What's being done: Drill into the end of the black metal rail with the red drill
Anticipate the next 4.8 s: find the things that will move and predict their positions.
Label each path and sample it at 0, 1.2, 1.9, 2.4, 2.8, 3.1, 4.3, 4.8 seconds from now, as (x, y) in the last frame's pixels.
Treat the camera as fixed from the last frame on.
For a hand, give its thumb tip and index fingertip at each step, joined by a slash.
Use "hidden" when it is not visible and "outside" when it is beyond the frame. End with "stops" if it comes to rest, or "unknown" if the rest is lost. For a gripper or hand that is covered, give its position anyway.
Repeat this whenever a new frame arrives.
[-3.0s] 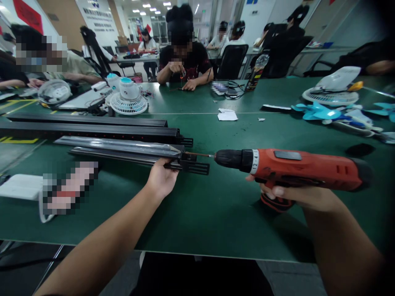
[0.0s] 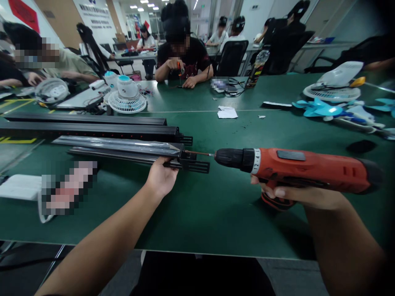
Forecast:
right hand: (268, 189)/(254, 179) (271, 190)/(254, 183) (282, 193)/(254, 181) (278, 193)/(255, 181) stops

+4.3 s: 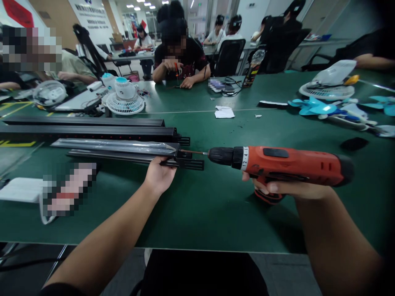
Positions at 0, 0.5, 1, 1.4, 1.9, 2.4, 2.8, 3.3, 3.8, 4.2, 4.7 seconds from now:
right hand: (267, 188)/(246, 178) (266, 187)/(245, 177) (265, 187)/(246, 178) (265, 187)/(246, 177) (266, 188)/(245, 177) (263, 187)/(245, 175) (260, 186)/(241, 172) (256, 182)/(245, 175) (261, 186)/(248, 179) (254, 182)/(245, 175) (253, 182)/(244, 174)

